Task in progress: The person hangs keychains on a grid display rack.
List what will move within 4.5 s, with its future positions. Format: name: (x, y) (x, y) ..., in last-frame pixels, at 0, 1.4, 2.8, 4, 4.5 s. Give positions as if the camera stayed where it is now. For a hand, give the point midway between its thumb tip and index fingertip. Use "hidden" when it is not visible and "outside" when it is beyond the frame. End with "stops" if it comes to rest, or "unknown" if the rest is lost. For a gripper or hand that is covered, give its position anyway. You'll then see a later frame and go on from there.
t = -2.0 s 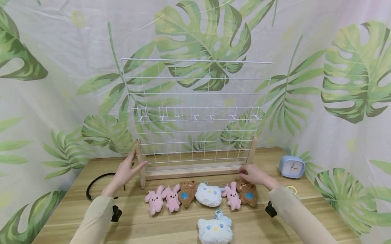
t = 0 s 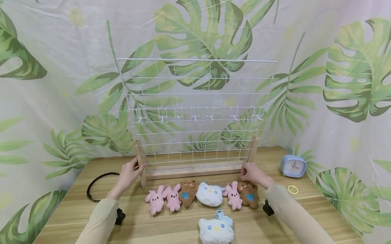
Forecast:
brown bear plush keychain: (248, 194) (257, 161) (258, 141) (254, 140) (254, 140)
right hand: (235, 175) (254, 143) (255, 125) (242, 160) (224, 175)

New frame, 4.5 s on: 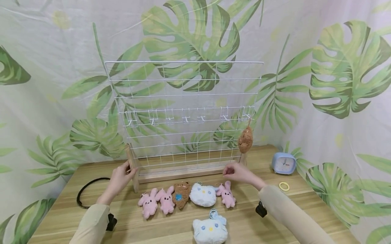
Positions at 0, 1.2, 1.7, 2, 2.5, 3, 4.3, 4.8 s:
pink bunny plush keychain: (227, 195) (227, 195) (227, 196) (228, 197) (228, 197) (229, 174) (225, 139) (222, 139)
right hand: (217, 175) (213, 181) (217, 177) (220, 175) (224, 170) (225, 156) (222, 116) (223, 119)

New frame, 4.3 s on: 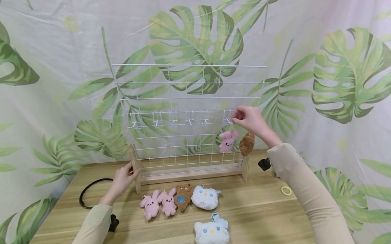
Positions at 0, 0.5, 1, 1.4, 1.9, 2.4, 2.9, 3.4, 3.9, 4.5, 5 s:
right hand: (225, 119) (226, 122) (222, 149) (206, 175) (196, 183) (194, 184) (201, 181) (204, 186) (204, 183) (203, 184) (196, 184)

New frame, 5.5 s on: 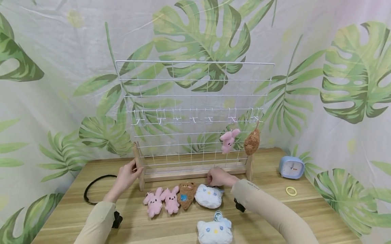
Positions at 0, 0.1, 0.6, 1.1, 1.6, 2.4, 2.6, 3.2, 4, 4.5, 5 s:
right hand: (203, 184) (204, 184) (207, 183) (208, 182) (209, 182) (209, 185) (210, 185) stops

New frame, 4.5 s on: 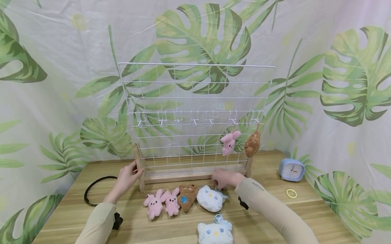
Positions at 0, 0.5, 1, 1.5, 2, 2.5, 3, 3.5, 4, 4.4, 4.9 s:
white cat plush keychain: (210, 199) (210, 199) (210, 199) (210, 199) (210, 199) (211, 198) (214, 178) (215, 150) (212, 143) stops
right hand: (212, 185) (213, 187) (213, 187) (213, 187) (212, 181) (210, 175) (208, 157) (207, 128) (205, 120) (205, 121) (212, 127)

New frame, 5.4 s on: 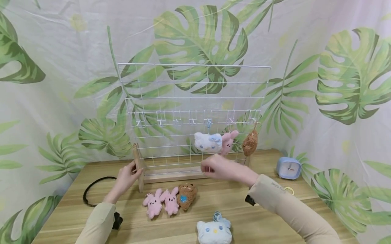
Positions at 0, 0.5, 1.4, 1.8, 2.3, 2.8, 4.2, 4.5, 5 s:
brown bear plush keychain: (187, 197) (187, 197) (187, 198) (187, 199) (188, 200) (188, 198) (194, 137) (195, 139) (191, 144)
right hand: (197, 173) (186, 177) (182, 185) (182, 184) (183, 184) (181, 182) (188, 120) (189, 122) (189, 124)

